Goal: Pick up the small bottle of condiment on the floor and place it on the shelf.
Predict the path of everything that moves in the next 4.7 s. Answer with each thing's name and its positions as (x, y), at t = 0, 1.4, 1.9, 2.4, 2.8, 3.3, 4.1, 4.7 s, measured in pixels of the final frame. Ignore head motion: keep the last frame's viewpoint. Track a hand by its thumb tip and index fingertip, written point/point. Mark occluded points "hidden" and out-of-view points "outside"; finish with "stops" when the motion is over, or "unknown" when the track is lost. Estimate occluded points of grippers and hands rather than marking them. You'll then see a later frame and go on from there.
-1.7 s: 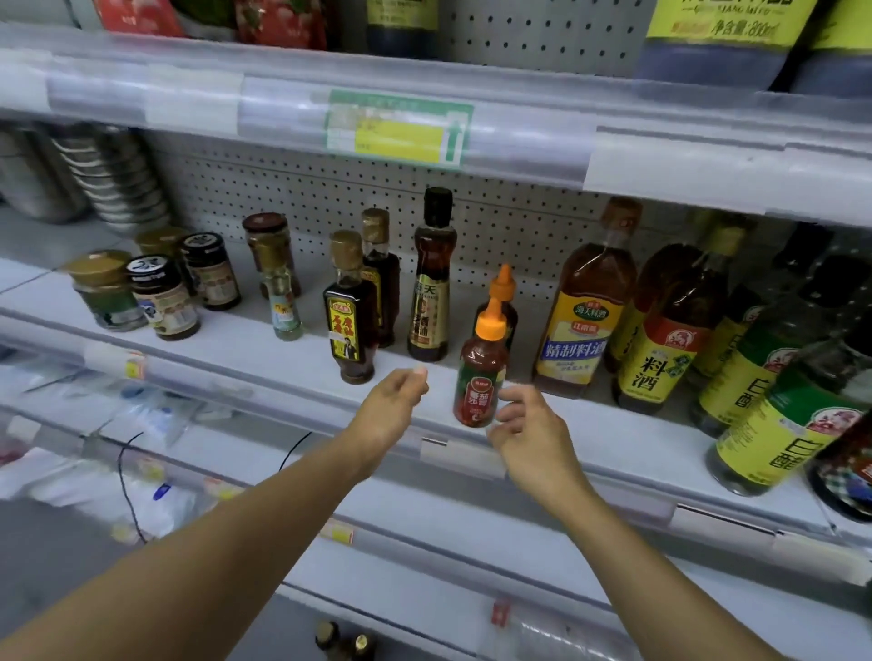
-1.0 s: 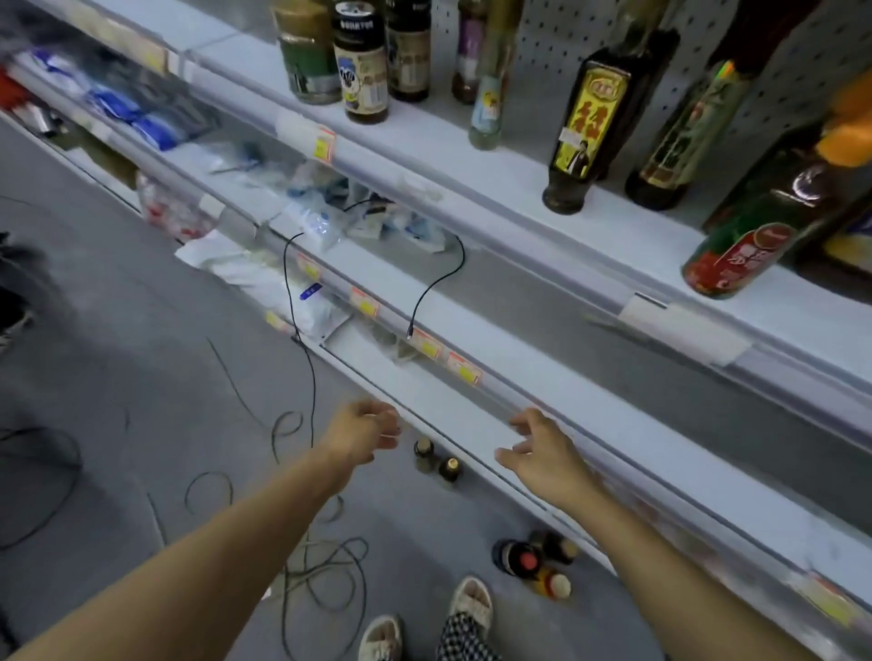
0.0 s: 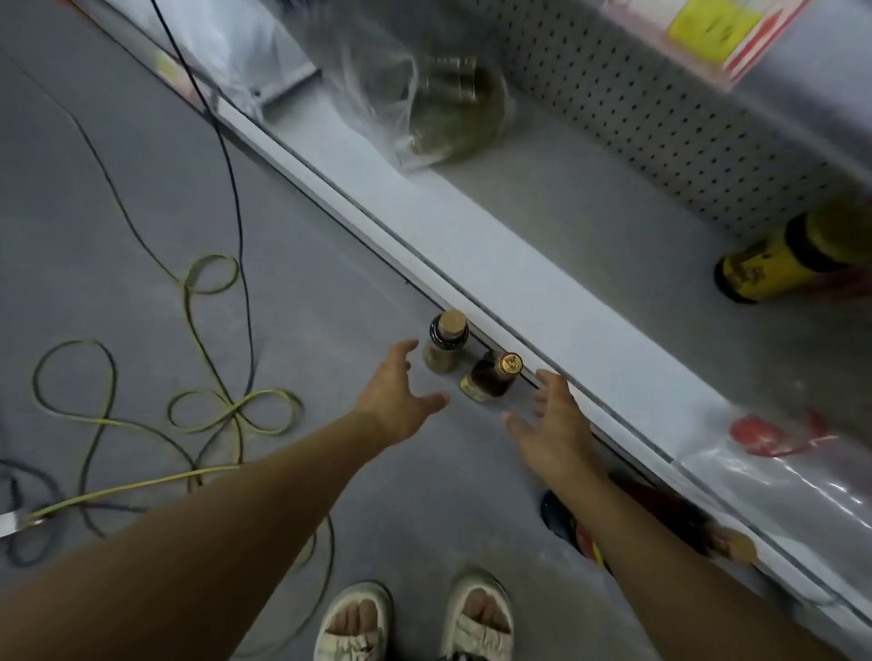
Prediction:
tall golden sesame oil bottle: (446, 342) (246, 337) hidden hidden hidden hidden hidden hidden
cooking wine bottle with red and yellow label: (489, 377) (497, 444) hidden hidden hidden hidden hidden hidden
left hand: (449, 389)/(414, 335) (251, 221)/(235, 190) unknown
right hand: (503, 409)/(536, 366) (501, 283)/(501, 308) unknown

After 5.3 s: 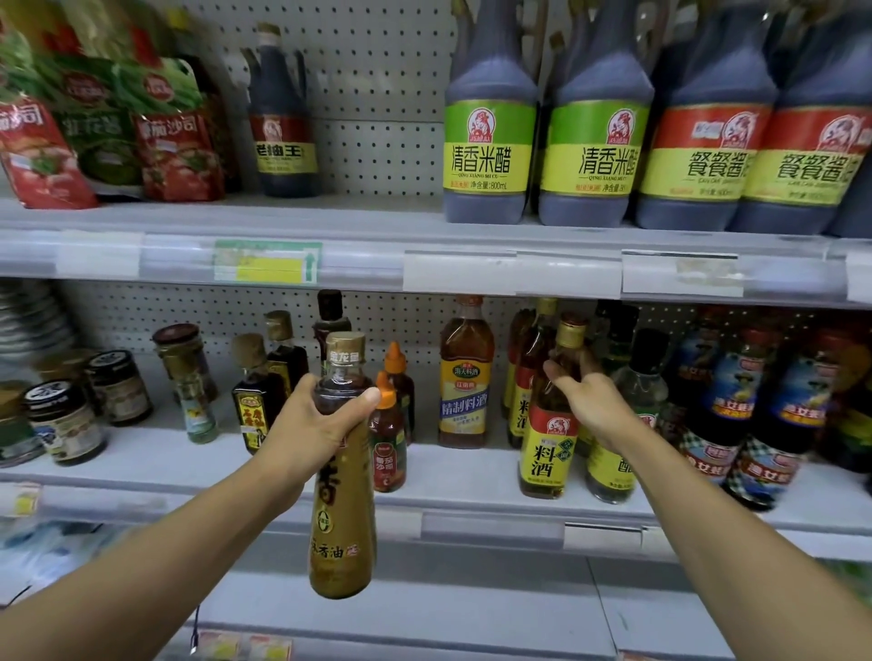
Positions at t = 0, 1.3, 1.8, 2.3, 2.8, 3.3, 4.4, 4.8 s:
tall golden sesame oil bottle: (343, 469) (235, 502) (87, 460) (49, 428) (76, 440) (216, 416) (279, 380) (291, 372)
dark sesame oil bottle with black cap: (330, 316) (330, 316) (330, 316) (287, 368) (244, 393) (292, 430) (330, 421) (327, 415)
left hand: (378, 387)/(353, 375) (285, 396)/(256, 391) (197, 378)/(180, 374) (183, 371)/(183, 364) (216, 373)/(213, 371) (309, 351)/(311, 357) (349, 444)/(327, 412) (349, 443)/(325, 429)
right hand: (544, 359)/(555, 345) (377, 400)/(398, 351) (304, 353)/(351, 330) (309, 337)/(343, 331) (296, 358)/(316, 358) (341, 387)/(363, 364) (367, 386)/(378, 363) (364, 381)/(375, 359)

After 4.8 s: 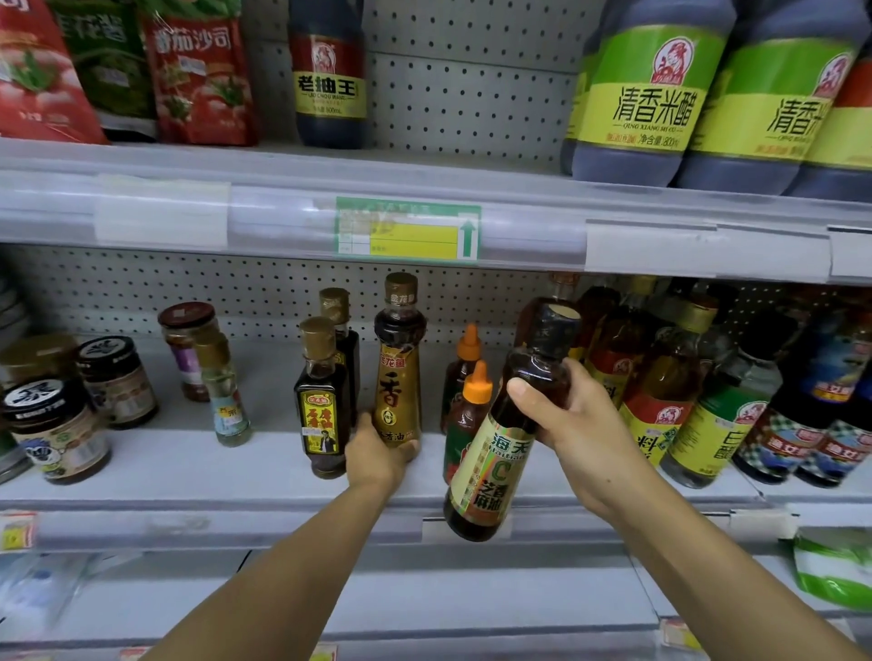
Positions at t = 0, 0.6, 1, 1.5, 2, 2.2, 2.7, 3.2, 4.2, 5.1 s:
tall golden sesame oil bottle: (398, 368) (393, 354) (391, 340) stops
dark sesame oil bottle with black cap: (508, 429) (506, 428) (461, 415) (401, 397) (403, 399) (404, 398) (397, 398) (394, 409) stops
left hand: (420, 440)/(385, 424) (410, 418)/(381, 399) (388, 487)/(367, 433) (361, 519)/(346, 462) (382, 514)/(371, 453) (382, 513)/(372, 454) (334, 457)/(302, 433) (349, 425)/(318, 401) (453, 553)/(438, 528) outside/(548, 660)
right hand: (505, 380)/(516, 352) (502, 379)/(510, 350) (445, 374)/(458, 342) (375, 358)/(384, 352) (382, 360)/(395, 351) (380, 371)/(384, 376) (388, 370)/(416, 370) (381, 386)/(415, 349) (494, 533)/(522, 499) (616, 651)/(604, 622)

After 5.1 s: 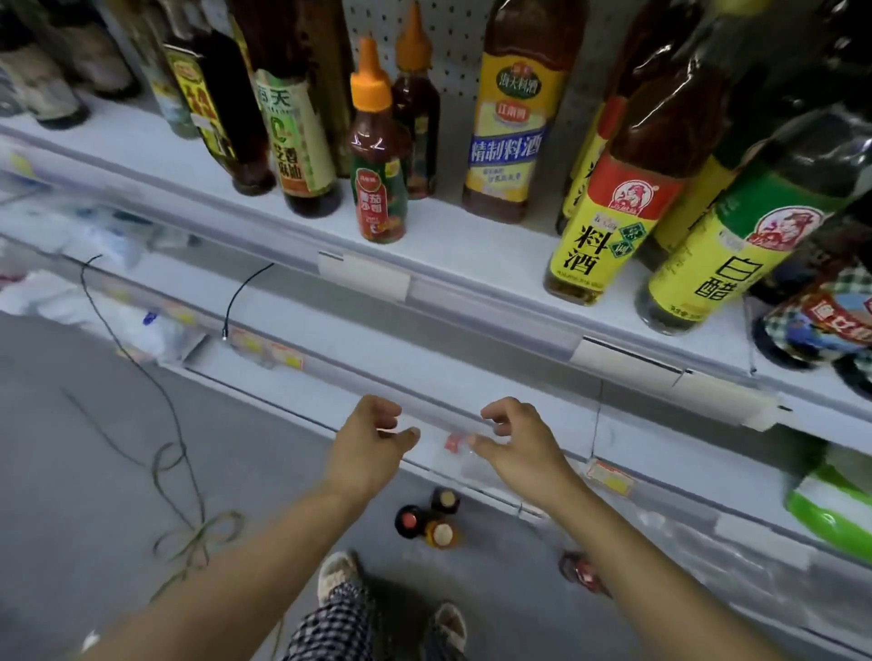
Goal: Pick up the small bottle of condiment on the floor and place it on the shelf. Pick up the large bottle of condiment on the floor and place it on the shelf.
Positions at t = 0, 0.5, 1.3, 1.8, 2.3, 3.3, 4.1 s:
yellow and red oyster sauce squeeze bottle: (439, 533) (439, 533) (439, 533) (439, 533) (443, 532) (461, 586) (442, 565)
cooking wine bottle with yellow and blue label: (444, 502) (444, 502) (444, 502) (444, 502) (445, 501) (468, 537) (467, 527)
left hand: (416, 423)/(399, 410) (369, 465)/(353, 459) (435, 569)/(418, 575) (452, 554)/(429, 550) (455, 532)/(432, 524) (476, 577)/(446, 583) (455, 566)/(425, 555)
right hand: (468, 433)/(478, 412) (431, 463)/(435, 441) (469, 537)/(464, 517) (461, 522)/(460, 498) (441, 505)/(443, 485) (473, 540)/(467, 524) (470, 548)/(464, 515)

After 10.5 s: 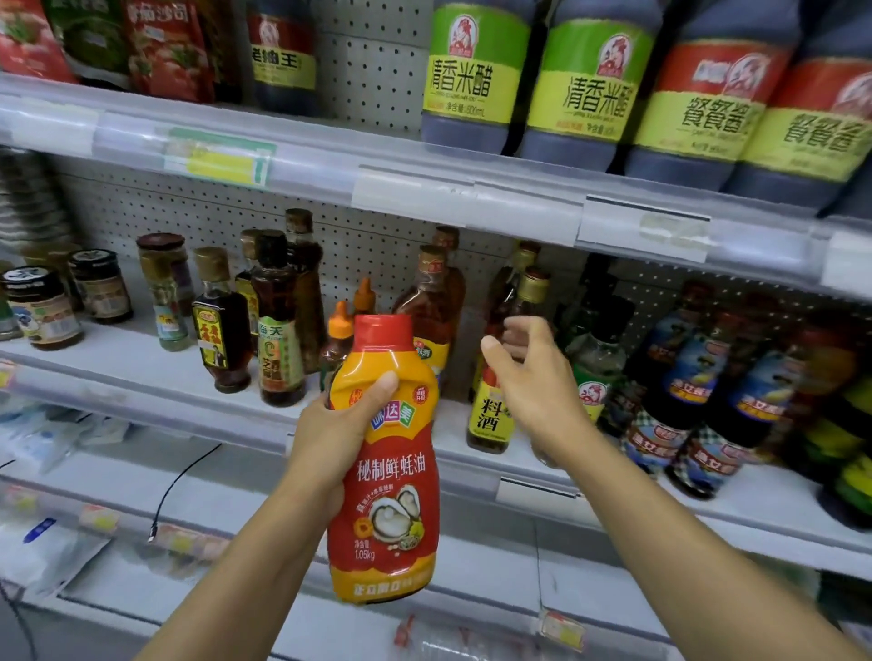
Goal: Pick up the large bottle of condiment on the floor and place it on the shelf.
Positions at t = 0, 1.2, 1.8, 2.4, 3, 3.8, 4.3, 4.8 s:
yellow and red oyster sauce squeeze bottle: (383, 463) (785, 469) (750, 427) (738, 420) (739, 419) (754, 416) (754, 416) hidden
left hand: (397, 381)/(389, 381) outside outside/(864, 413) (787, 435)/(753, 449) (814, 452)/(754, 452) outside outside outside
right hand: (486, 331)/(506, 312) outside outside/(860, 411) (863, 470)/(846, 433) (864, 477)/(849, 450) outside outside outside

